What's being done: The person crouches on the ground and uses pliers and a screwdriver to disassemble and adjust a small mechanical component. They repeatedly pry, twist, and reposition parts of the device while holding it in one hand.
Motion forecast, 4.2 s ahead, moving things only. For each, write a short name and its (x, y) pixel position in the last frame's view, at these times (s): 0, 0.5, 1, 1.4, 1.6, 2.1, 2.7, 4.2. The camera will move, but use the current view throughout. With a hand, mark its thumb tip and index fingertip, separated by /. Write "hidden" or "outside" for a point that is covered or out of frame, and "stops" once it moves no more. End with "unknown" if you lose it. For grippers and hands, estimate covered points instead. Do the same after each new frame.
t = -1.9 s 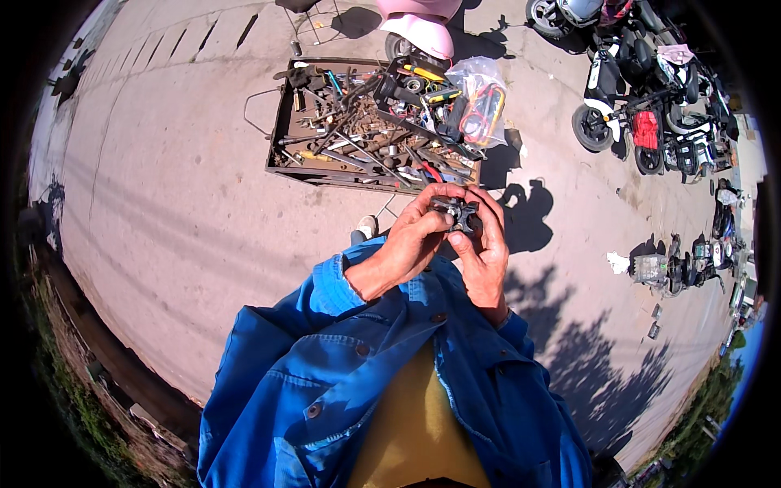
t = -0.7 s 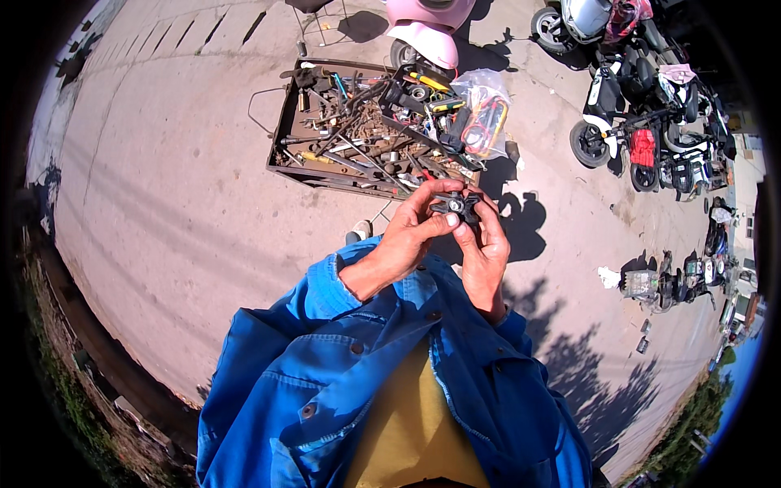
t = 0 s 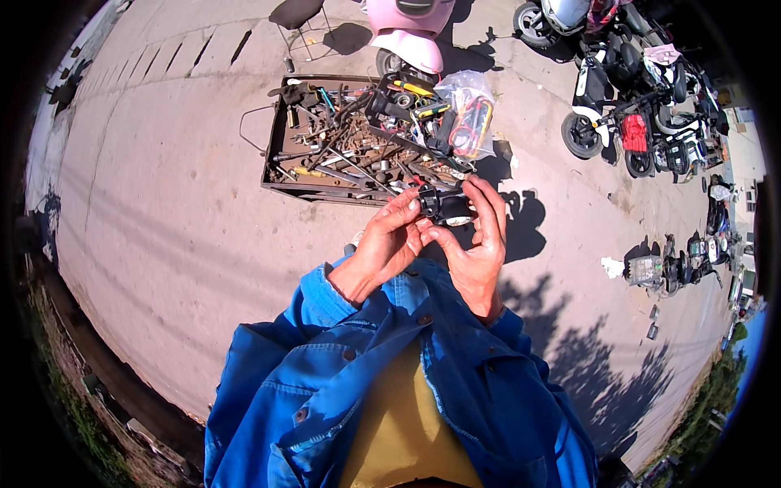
small black mechanical component with metal cup: (445, 204) (439, 200) (441, 200) (446, 200) (451, 199) (452, 213) (437, 229) (423, 203)
left hand: (411, 201)/(427, 190) (407, 189)/(435, 191) (408, 189)/(436, 191) (410, 191)/(435, 193) (422, 200)/(439, 197) (449, 231)/(449, 208) (440, 250)/(440, 196) (431, 222)/(417, 187)
right hand: (432, 228)/(467, 184) (427, 221)/(455, 179) (428, 219)/(458, 180) (436, 214)/(460, 179) (457, 202)/(461, 180) (476, 198)/(464, 178) (457, 212)/(442, 190) (463, 181)/(413, 179)

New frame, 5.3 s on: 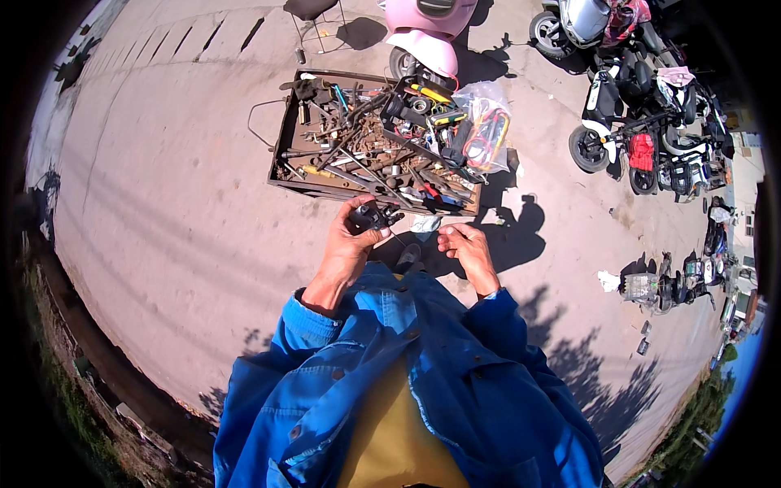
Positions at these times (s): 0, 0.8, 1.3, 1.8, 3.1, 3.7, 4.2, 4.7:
small black mechanical component with metal cup: (370, 218) (317, 245) (295, 212) (312, 188) (306, 184) (291, 201) (305, 224) (311, 218)
metal T-handle socket wrench: (366, 170) (356, 164) (336, 131) (257, 232) (211, 278) (358, 214) (382, 176) (383, 189)
left hand: (386, 233)/(373, 199) (290, 231)/(308, 223) (275, 195)/(286, 192) (292, 168)/(300, 165) (282, 167)/(292, 164) (262, 191)/(277, 184) (277, 214)/(292, 207) (282, 214)/(300, 200)
right hand: (448, 229)/(440, 231) (394, 193)/(393, 182) (434, 198)/(425, 184) (461, 281)/(459, 264) (459, 268)/(450, 241) (447, 232)/(443, 216) (429, 195)/(430, 183) (434, 205)/(436, 194)

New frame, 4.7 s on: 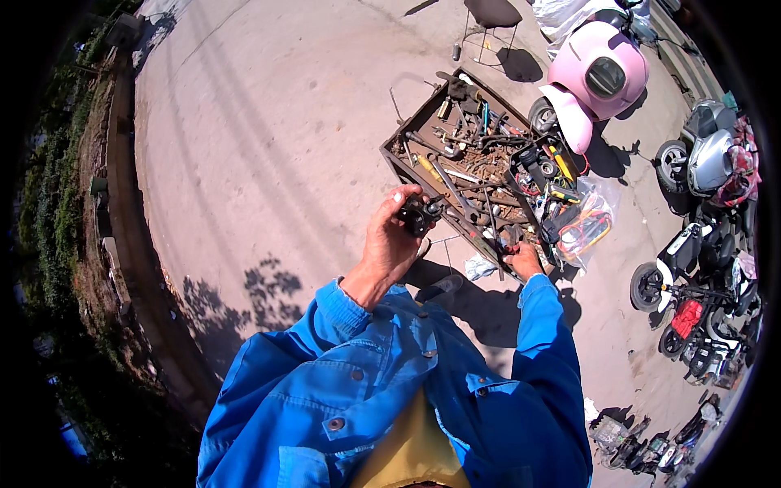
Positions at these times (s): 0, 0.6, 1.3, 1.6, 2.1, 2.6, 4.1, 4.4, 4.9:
small black mechanical component with metal cup: (419, 213) (472, 225) (489, 242) (485, 248) (488, 250) (479, 246) (485, 268) (488, 264) (493, 255)
red-handled long-nose pliers: (514, 245) (557, 291) (559, 328) (547, 337) (550, 348) (548, 378) (548, 419) (557, 409) (585, 397)
left hand: (396, 194)/(417, 190) (465, 230)/(471, 198) (493, 273)/(499, 218) (492, 282)/(500, 226) (496, 288)/(497, 228) (494, 279)/(472, 227) (501, 279)/(470, 256) (512, 265)/(469, 254) (516, 253)/(487, 244)
right hand: (505, 258)/(511, 250) (555, 284)/(555, 272) (557, 311)/(569, 296) (558, 309)/(568, 297) (560, 312)/(574, 305) (538, 338)/(554, 324) (518, 359)/(478, 365) (515, 351)/(477, 363) (526, 348)/(475, 342)

